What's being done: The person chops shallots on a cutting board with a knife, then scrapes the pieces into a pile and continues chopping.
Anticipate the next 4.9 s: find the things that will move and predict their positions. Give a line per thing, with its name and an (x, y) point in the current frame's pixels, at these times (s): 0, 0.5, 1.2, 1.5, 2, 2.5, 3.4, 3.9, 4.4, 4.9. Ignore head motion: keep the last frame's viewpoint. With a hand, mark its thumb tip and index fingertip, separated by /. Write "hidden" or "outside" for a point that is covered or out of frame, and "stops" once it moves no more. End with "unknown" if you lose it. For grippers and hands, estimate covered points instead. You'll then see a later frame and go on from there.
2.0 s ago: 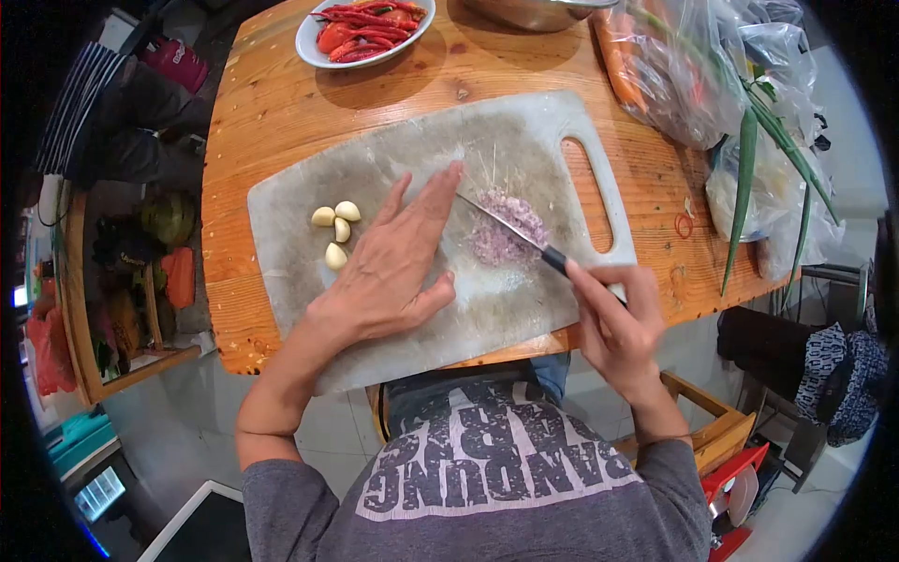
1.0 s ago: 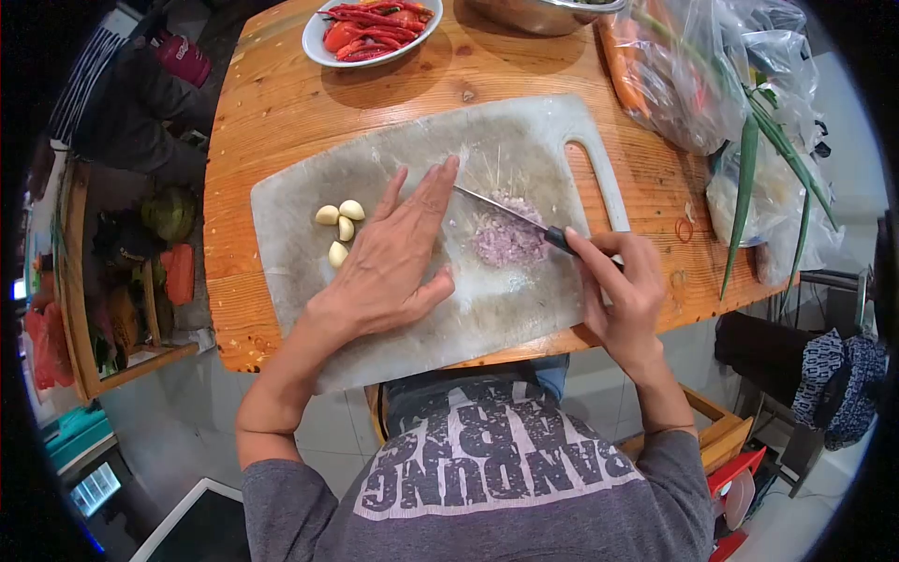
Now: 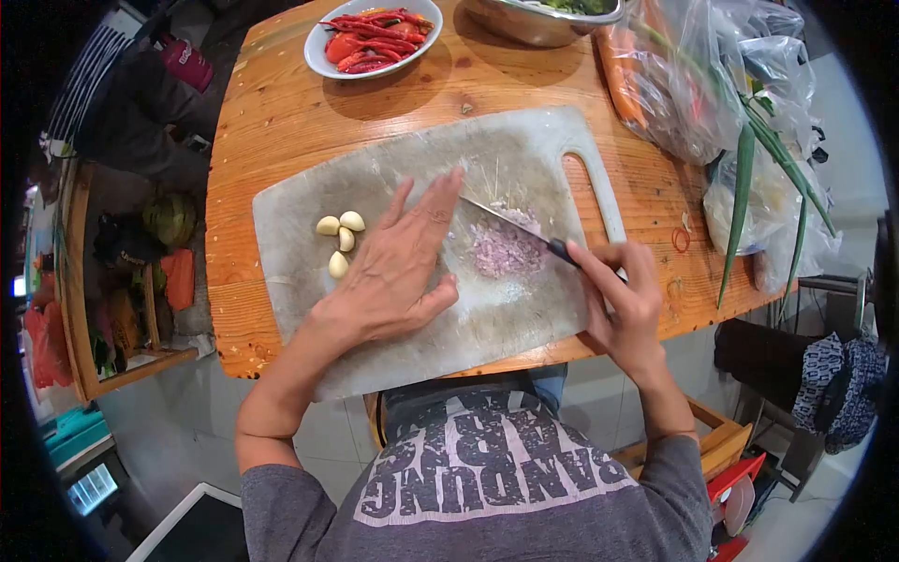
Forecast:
black-handled kitchen knife: (546, 243) (559, 238) (544, 250) (542, 267) (549, 201) (547, 251) (547, 255) (549, 246) (548, 241) (541, 248)
left hand: (438, 282)/(456, 167) (442, 283)/(461, 166) (443, 280)/(460, 165) (444, 284)/(462, 168) (441, 262)/(452, 152) (444, 278)/(461, 168) (446, 284)/(463, 175) unknown
right hand: (587, 275)/(572, 244) (607, 274)/(590, 239) (584, 296)/(570, 259) (577, 311)/(565, 276) (595, 223)/(577, 192) (585, 292)/(568, 257) (583, 288)/(577, 253) (584, 279)/(571, 246) (588, 274)/(569, 242) (576, 292)/(559, 254)

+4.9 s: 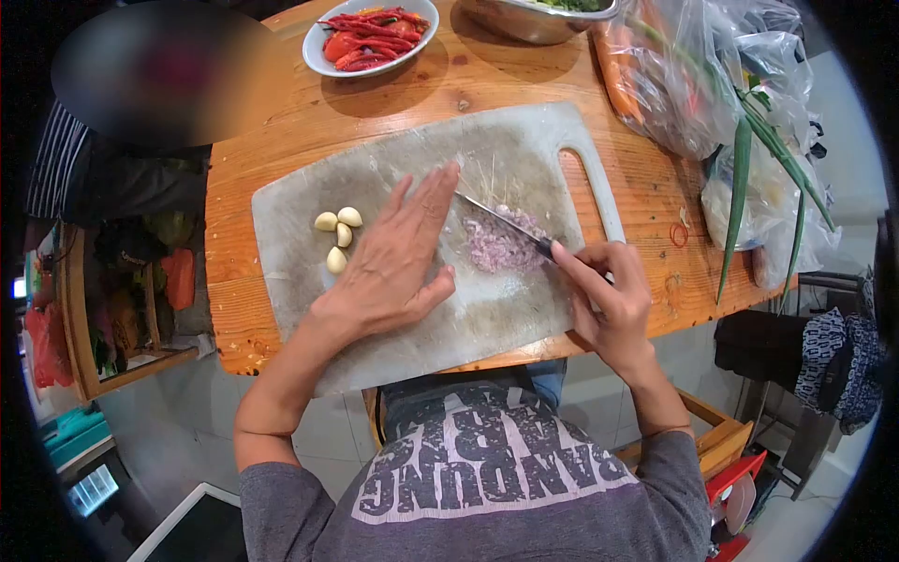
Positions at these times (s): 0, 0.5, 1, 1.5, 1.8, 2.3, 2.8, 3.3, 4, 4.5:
black-handled kitchen knife: (538, 242) (543, 227) (536, 239) (551, 233) (552, 244) (547, 252) (550, 264) (560, 249) (550, 252) (526, 267)
left hand: (439, 274)/(450, 163) (444, 267)/(451, 159) (439, 269)/(449, 159) (449, 277)/(462, 165) (451, 281)/(468, 167) (447, 282)/(463, 166) (449, 288)/(471, 171) (451, 287)/(464, 162) (444, 283)/(460, 156) (420, 281)/(447, 165)
right hand: (573, 286)/(556, 247) (577, 260)/(561, 227) (570, 272)/(556, 244) (585, 260)/(572, 230) (583, 277)/(571, 248) (578, 294)/(568, 265) (578, 299)/(568, 268) (593, 278)/(584, 244) (580, 291)/(572, 261) (555, 306)/(539, 273)

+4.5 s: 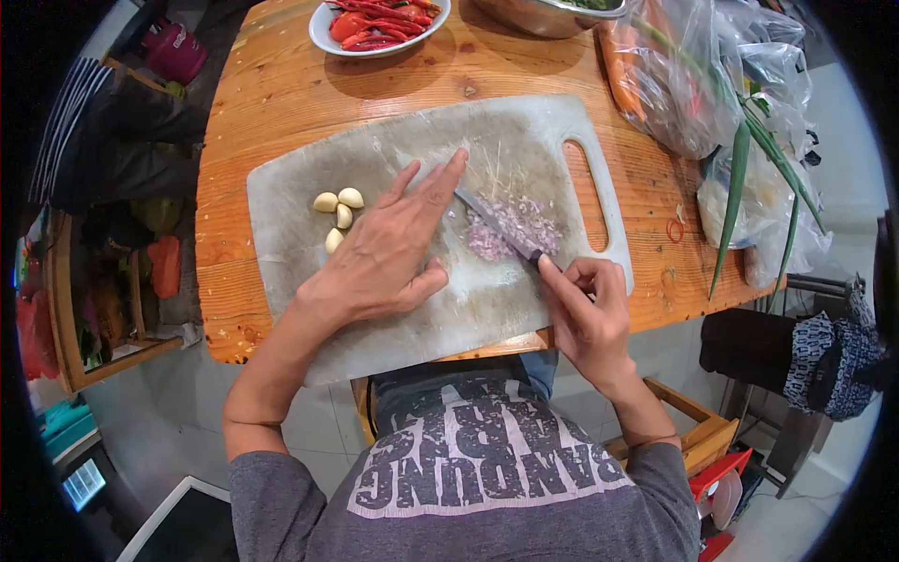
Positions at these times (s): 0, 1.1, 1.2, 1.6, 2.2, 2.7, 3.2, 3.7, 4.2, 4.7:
black-handled kitchen knife: (531, 254) (520, 268) (514, 265) (520, 255) (530, 251) (535, 239) (533, 250) (524, 256) (534, 248) (547, 239)
left hand: (422, 266)/(458, 147) (426, 254)/(464, 149) (429, 252)/(466, 148) (422, 248)/(455, 143) (426, 246)/(459, 141) (430, 242)/(466, 132) (420, 241)/(459, 130) (418, 241)/(455, 128) (418, 244)/(459, 134) (425, 242)/(463, 133)
right hand: (556, 295)/(544, 261) (541, 328)/(539, 298) (536, 323)/(532, 294) (549, 307)/(542, 273) (558, 301)/(564, 261) (561, 285)/(559, 249) (566, 308)/(555, 261) (554, 313)/(539, 268) (566, 299)/(558, 259) (584, 280)/(569, 245)

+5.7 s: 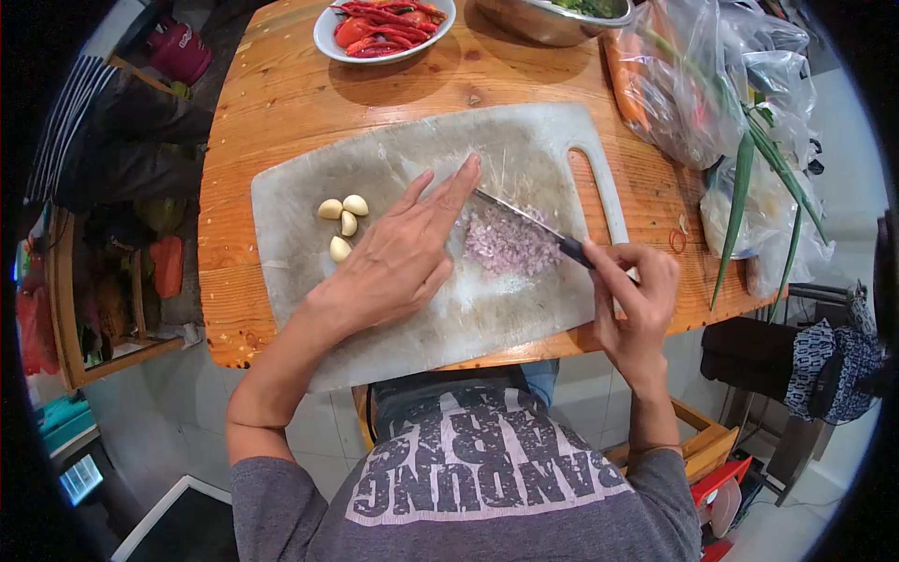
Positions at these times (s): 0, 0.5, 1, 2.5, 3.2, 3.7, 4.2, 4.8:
black-handled kitchen knife: (560, 240) (551, 258) (554, 279) (575, 248) (565, 288) (565, 269) (555, 177) (564, 194)
left hand: (426, 255)/(471, 152) (421, 257)/(465, 149) (422, 262)/(481, 164) (411, 218)/(436, 112) (405, 210)/(451, 148) (391, 201)/(435, 147) (375, 287)/(399, 239) (428, 342)/(406, 301)
right hand: (598, 276)/(586, 235) (584, 300)/(573, 262) (582, 323)/(572, 288) (610, 276)/(598, 244) (603, 308)/(592, 281) (605, 289)/(592, 263) (596, 186)/(573, 163) (606, 199)/(579, 178)

